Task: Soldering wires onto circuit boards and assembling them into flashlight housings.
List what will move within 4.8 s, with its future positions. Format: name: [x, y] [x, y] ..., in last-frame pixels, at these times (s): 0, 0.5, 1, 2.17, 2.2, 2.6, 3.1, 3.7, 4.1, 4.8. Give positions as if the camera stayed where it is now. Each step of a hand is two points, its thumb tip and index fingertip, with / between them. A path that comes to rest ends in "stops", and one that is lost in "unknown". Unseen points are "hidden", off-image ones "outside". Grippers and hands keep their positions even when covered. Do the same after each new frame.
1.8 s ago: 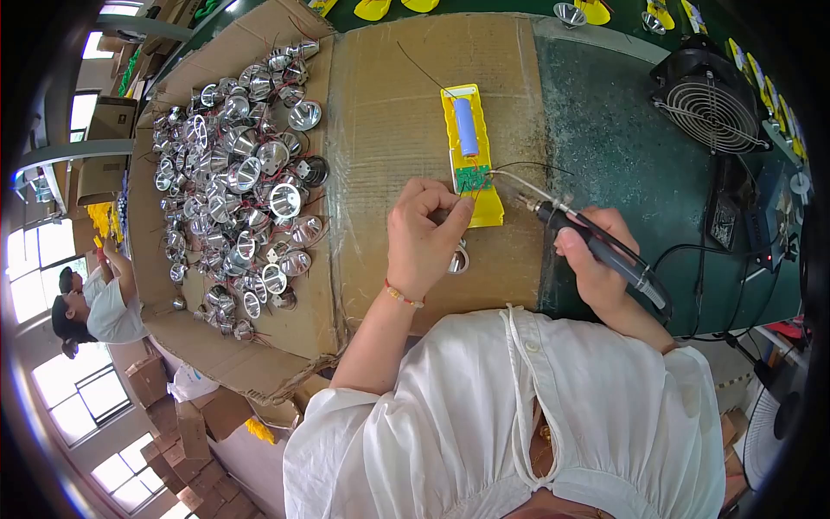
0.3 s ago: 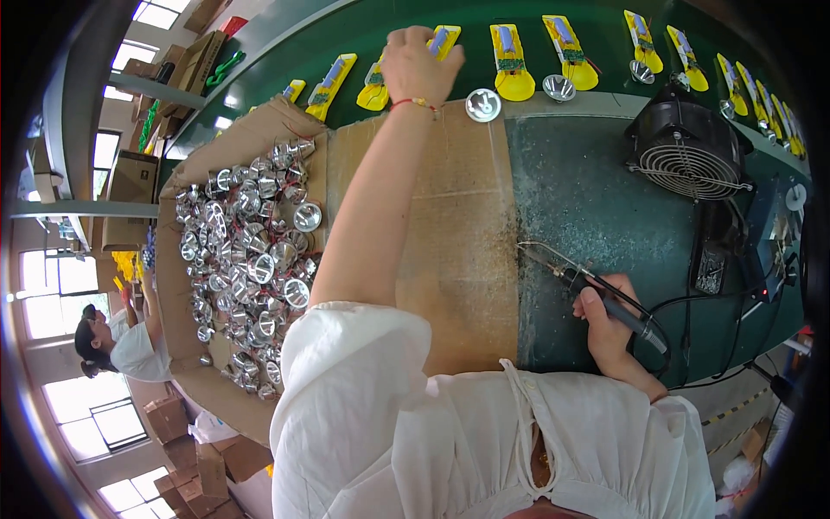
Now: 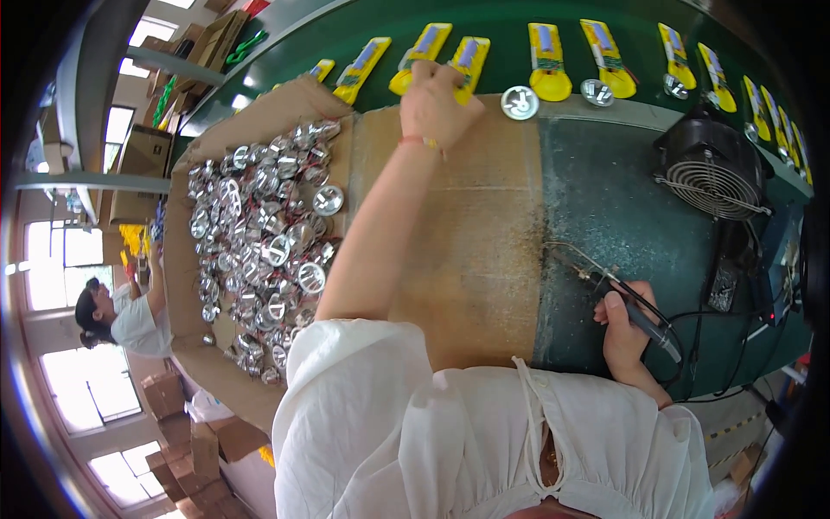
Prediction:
soldering iron with solder feed tube: [632, 309] [635, 305] [631, 304] [580, 324] [580, 324] [589, 324] [593, 328] [576, 316] [583, 313] [629, 305]
yellow flashlight housing with battery and board: [467, 67] [474, 239] [474, 239] [474, 239] [474, 239] [474, 239] [474, 239] [474, 239] [474, 239] [479, 207]
silver LED reflector with wires: hidden hidden hidden [444, 333] [443, 333] [443, 332] [439, 335] hidden hidden [470, 297]
left hand: [471, 102]/[457, 83] [339, 184]/[316, 191] [402, 236]/[394, 238] [465, 280]/[455, 283] [466, 280]/[456, 283] [466, 279]/[456, 284] [458, 285]/[456, 284] [466, 275]/[461, 286] [468, 275]/[462, 285] [457, 255]/[454, 263]
right hand: [608, 292]/[613, 285] [615, 284]/[617, 277] [612, 285]/[615, 281] [546, 312]/[558, 301] [545, 311]/[557, 301] [558, 309]/[568, 299] [565, 312]/[574, 303] [541, 302]/[550, 292] [552, 298]/[559, 290] [604, 286]/[608, 282]

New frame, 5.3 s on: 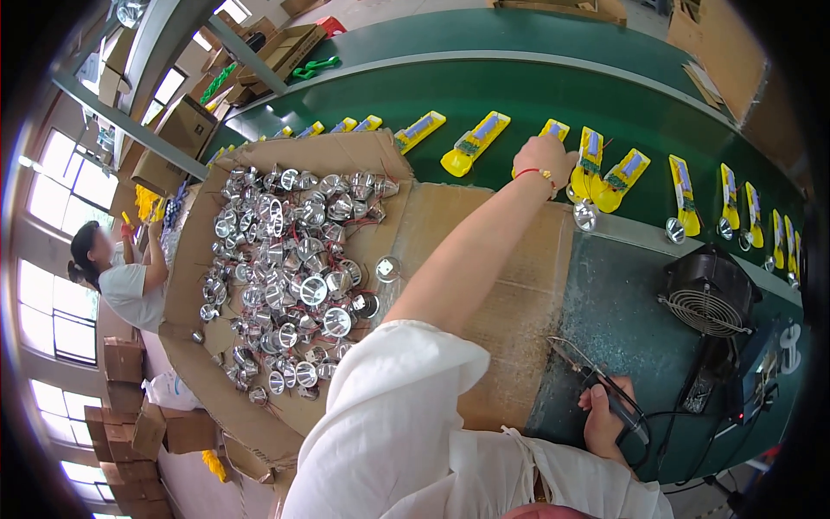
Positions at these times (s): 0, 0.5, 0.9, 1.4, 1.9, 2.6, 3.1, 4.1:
soldering iron with solder feed tube: [612, 397] [615, 401] [616, 393] [610, 414] [579, 404] [578, 396] [584, 391] [572, 386]
yellow flashlight housing with battery and board: [547, 143] [542, 174] [498, 311] stops
silver LED reflector with wires: [388, 269] [388, 269] [388, 269] [435, 337] hidden hidden hidden hidden
left hand: [568, 151]/[554, 161] [519, 190]/[512, 195] [407, 292]/[405, 280] [444, 310]/[447, 300] [479, 337]/[475, 336] [486, 341]/[483, 337] stops
right hand: [597, 384]/[602, 381] [598, 385]/[603, 381] [604, 377]/[605, 373] [597, 393]/[602, 389] [557, 387]/[564, 381] [551, 376]/[557, 373] [564, 372]/[568, 369] [547, 367]/[552, 366]

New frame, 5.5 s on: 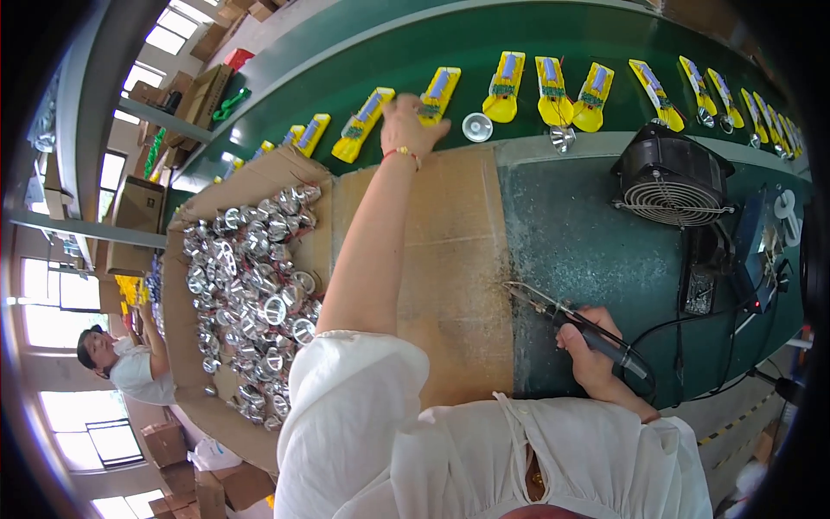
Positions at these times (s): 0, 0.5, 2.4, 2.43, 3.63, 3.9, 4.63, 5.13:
soldering iron with solder feed tube: [597, 340] [600, 325] [558, 349] [557, 350] [561, 351] stops
yellow flashlight housing with battery and board: [437, 96] [462, 282] stops
left hand: [442, 125]/[422, 109] [426, 278]/[399, 257] [445, 323]/[444, 323] [446, 323]/[444, 324] [445, 317]/[443, 320] [444, 316]/[443, 321] [456, 320]/[452, 320] [455, 322]/[452, 322]
right hand: [564, 324]/[572, 320] [573, 310]/[578, 306] [524, 340]/[535, 332] [523, 340]/[534, 332] [528, 344]/[540, 334] [532, 343]/[542, 332] [531, 343]/[541, 334] [543, 341]/[552, 332]

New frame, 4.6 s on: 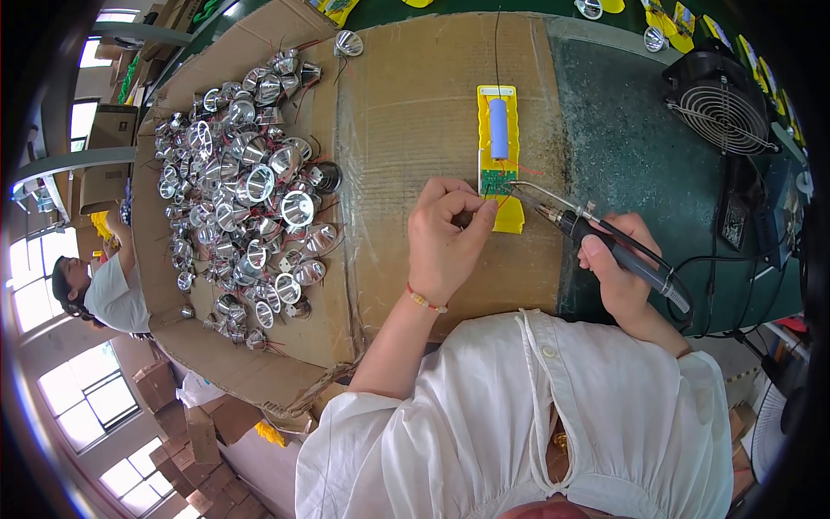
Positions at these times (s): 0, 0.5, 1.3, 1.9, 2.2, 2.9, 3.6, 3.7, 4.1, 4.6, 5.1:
soldering iron with solder feed tube: [620, 253] [626, 253] [652, 246] [651, 247] [650, 232] [631, 231] [610, 224] [615, 219] [616, 221] [604, 210] [604, 211]
yellow flashlight housing with battery and board: [499, 158] [499, 158] [530, 40] outside stops
yellow flashlight housing with battery and board: outside outside outside [459, 32] [481, 131] stops
silver LED reflector with wires: hidden hidden [542, 116] outside stops
silver LED reflector with wires: [348, 44] [348, 44] [348, 44] [348, 44] [348, 44] [455, 227] hidden hidden hidden hidden hidden
left hand: [489, 203]/[483, 202] [488, 204]/[483, 205] [495, 100]/[491, 110] [471, 83]/[452, 55] [332, 76]/[322, 44] [465, 179]/[458, 177] [476, 175]/[468, 178] [474, 173]/[465, 177] stops
right hand: [588, 236]/[596, 227] [602, 234]/[609, 226] [626, 224]/[631, 219] [628, 227]/[632, 224] [634, 214]/[635, 209] [596, 212]/[601, 204] [569, 203]/[577, 198] [578, 198]/[585, 193] [579, 202]/[585, 197] [564, 193]/[572, 189] [568, 193]/[573, 190]

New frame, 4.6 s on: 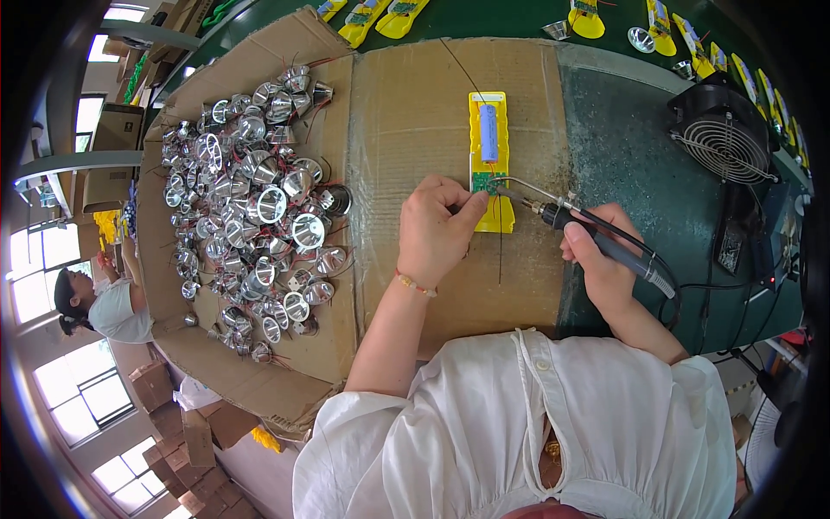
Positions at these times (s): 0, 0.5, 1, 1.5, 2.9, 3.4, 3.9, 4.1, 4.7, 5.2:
soldering iron with solder feed tube: [606, 243] [606, 244] [655, 275] [644, 276] [649, 252] [602, 260] [599, 257] [601, 256] [608, 260] [604, 263]
yellow flashlight housing with battery and board: [402, 16] [402, 16] [402, 16] outside [492, 171] stops
silver LED reflector with wires: hidden hidden [487, 241] [538, 31] stops
silver LED reflector with wires: hidden hidden hidden hidden [440, 252] [468, 256] [473, 254] [473, 253] [471, 253] [478, 265]
left hand: [480, 196]/[471, 201] [482, 196]/[474, 205] [468, 201]/[459, 202] [461, 4]/[428, 7] [443, 206]/[441, 211] [470, 210]/[463, 219] [472, 209]/[466, 222] [473, 208]/[465, 221] [470, 209]/[462, 222] [486, 212]/[475, 216]
right hand: [569, 226]/[576, 221] [573, 226]/[577, 222] [632, 251]/[634, 247] [623, 260]/[630, 260] [629, 241]/[634, 233] [562, 242]/[571, 236] [562, 240]/[573, 234] [564, 240]/[572, 234] [574, 240]/[582, 235] [568, 245]/[578, 238]

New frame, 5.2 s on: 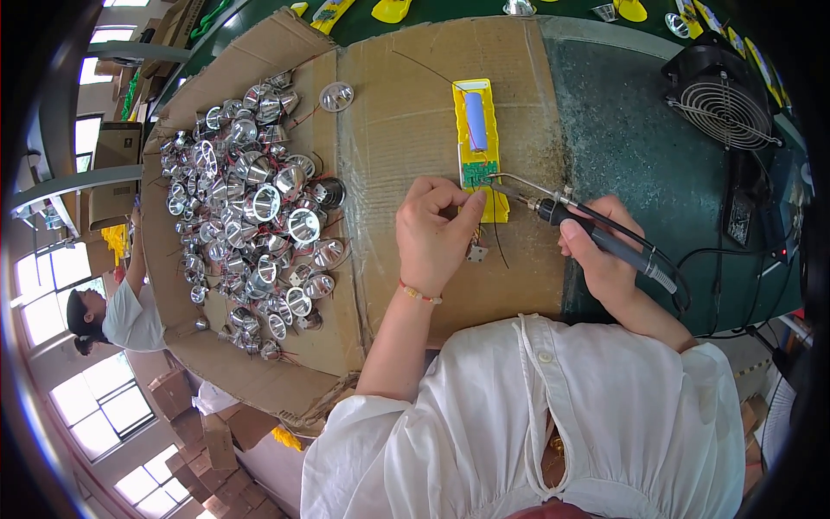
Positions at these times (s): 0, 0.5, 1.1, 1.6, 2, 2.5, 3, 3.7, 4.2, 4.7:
soldering iron with solder feed tube: [604, 239] [615, 237] [598, 232] [638, 232] [655, 254] [654, 253] [663, 252] [615, 253] [599, 244] [609, 243]
yellow flashlight housing with battery and board: [479, 151] [479, 151] [479, 151] [479, 151] [509, 53] outside stops
yellow flashlight housing with battery and board: [392, 9] [392, 9] [392, 9] [392, 9] [392, 9] [447, 0] [473, 171] stops
silver LED reflector with wires: [475, 249] [474, 249] [457, 236] [487, 171] [510, 119] [502, 2] stops
silver LED reflector with wires: [336, 97] [336, 97] [336, 97] [336, 97] [336, 97] [336, 97] [336, 97] [413, 192] [470, 267] [469, 266]
left hand: [478, 194]/[468, 199] [477, 193]/[468, 204] [472, 206]/[468, 188] [464, 198]/[460, 182] [482, 73]/[471, 77] [449, 47]/[426, 15] [318, 83]/[310, 101] [460, 210]/[460, 213] [468, 205]/[464, 213] [466, 203]/[462, 212]
right hand: [565, 221]/[576, 214] [576, 216]/[583, 210] [559, 216]/[567, 208] [610, 215]/[614, 206] [624, 232]/[632, 226] [620, 235]/[630, 230] [630, 224]/[635, 219] [575, 238]/[586, 225] [559, 229]/[568, 221] [571, 228]/[579, 221]

